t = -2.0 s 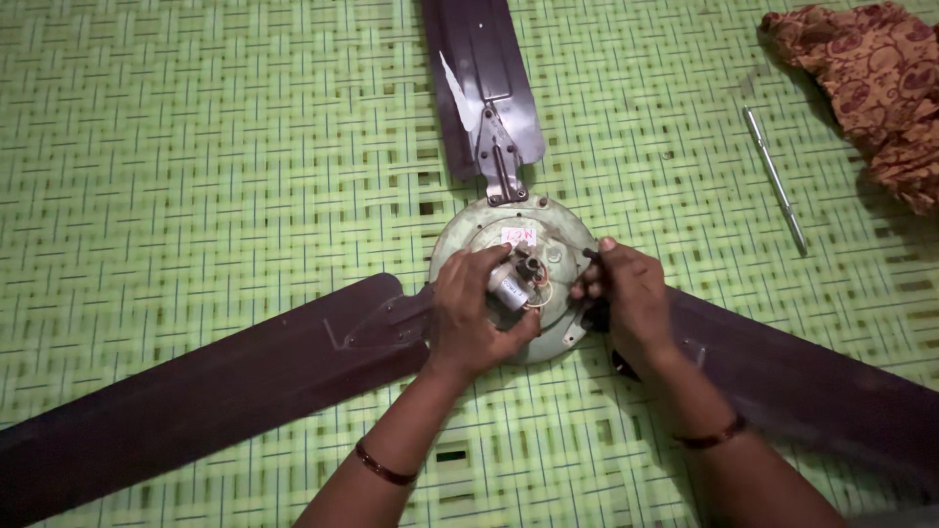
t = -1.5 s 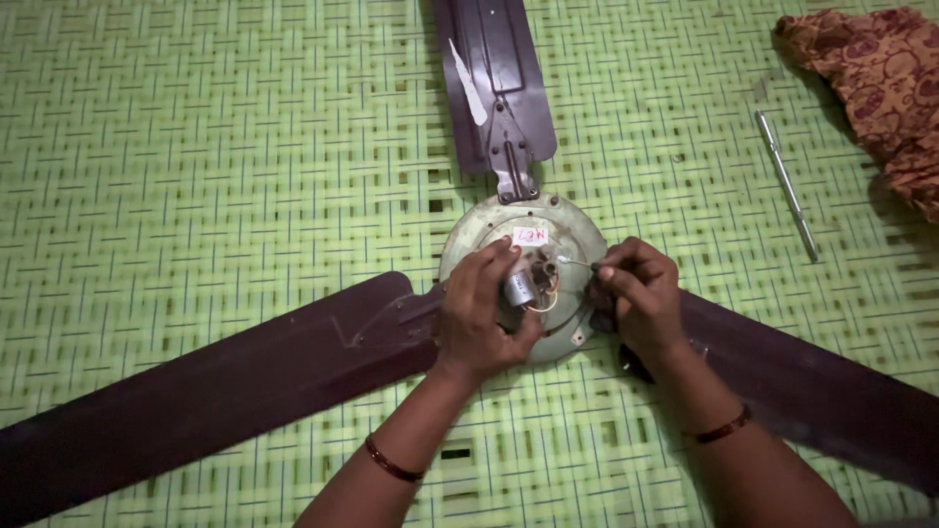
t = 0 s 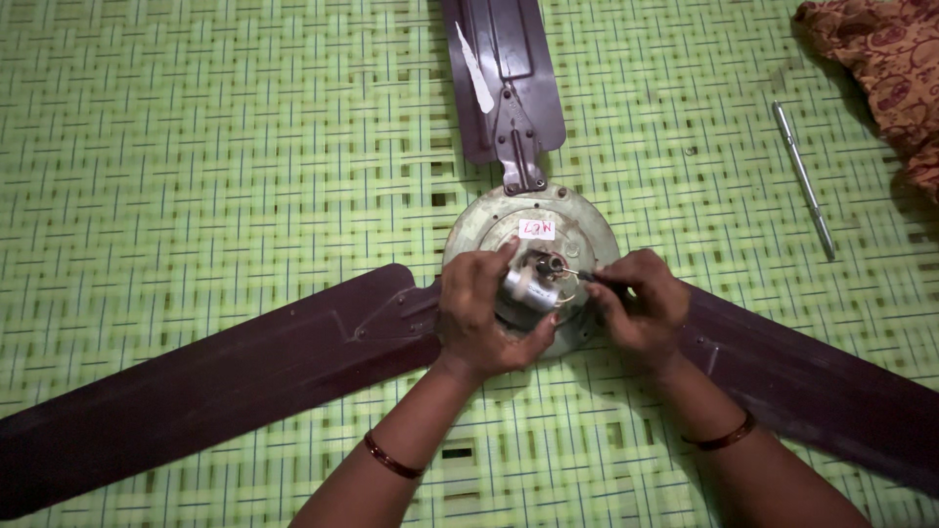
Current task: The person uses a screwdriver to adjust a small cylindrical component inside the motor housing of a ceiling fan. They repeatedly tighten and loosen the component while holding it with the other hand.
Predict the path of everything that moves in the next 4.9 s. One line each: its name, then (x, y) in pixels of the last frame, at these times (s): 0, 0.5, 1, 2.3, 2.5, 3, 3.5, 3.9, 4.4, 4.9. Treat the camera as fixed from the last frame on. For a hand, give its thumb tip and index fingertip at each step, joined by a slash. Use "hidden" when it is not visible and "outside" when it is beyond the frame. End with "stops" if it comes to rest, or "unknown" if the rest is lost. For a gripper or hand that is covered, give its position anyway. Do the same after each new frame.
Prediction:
black-handled screwdriver: (596, 279) (589, 266) (588, 273) (610, 269) (614, 271) (611, 273) (597, 276) (590, 290) (594, 289) (592, 297)
left hand: (547, 314)/(513, 247) (556, 311)/(521, 248) (557, 310)/(540, 255) (551, 308)/(538, 255) (548, 308)/(537, 257) (548, 308)/(536, 258) (554, 312)/(538, 256) (564, 316)/(529, 267) stops
right hand: (594, 283)/(606, 275) (600, 274)/(602, 259) (599, 273)/(597, 278) (630, 273)/(618, 265) (634, 276)/(626, 268) (632, 277)/(627, 270) (590, 282)/(606, 275) (583, 287)/(603, 290) (584, 286)/(604, 295) (587, 296)/(606, 301)

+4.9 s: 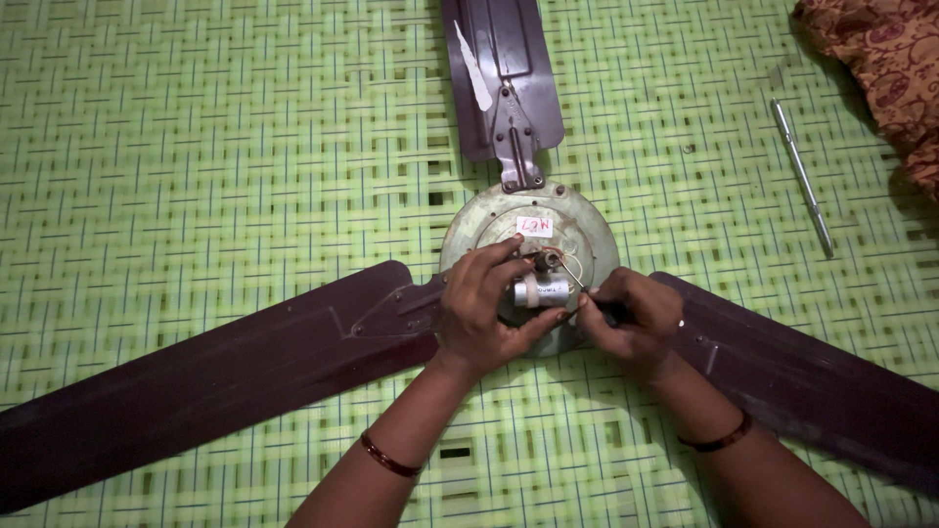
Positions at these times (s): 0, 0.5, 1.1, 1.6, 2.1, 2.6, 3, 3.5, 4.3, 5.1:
black-handled screwdriver: (590, 295) (585, 294) (585, 296) (582, 298) (592, 296) (597, 290) (607, 276) (608, 269) (602, 269) (599, 270)
silver cylindrical capacitor: (540, 293) (540, 293) (539, 294) (532, 288) (519, 256) (521, 246) (533, 237) stops
left hand: (559, 310)/(525, 264) (561, 309)/(525, 264) (562, 312)/(525, 262) (555, 309)/(518, 258) (515, 291)/(512, 241) (523, 281)/(500, 246) (543, 296)/(516, 256) (542, 297)/(535, 279) (551, 290)/(538, 282) (537, 287)/(529, 288)
right hand: (585, 294)/(603, 299) (577, 292)/(596, 295) (582, 295)/(600, 298) (578, 303)/(596, 306) (592, 294)/(607, 301) (596, 290)/(608, 294) (604, 280)/(614, 260) (606, 273)/(607, 251) (609, 271)/(604, 259) (609, 271)/(602, 259)

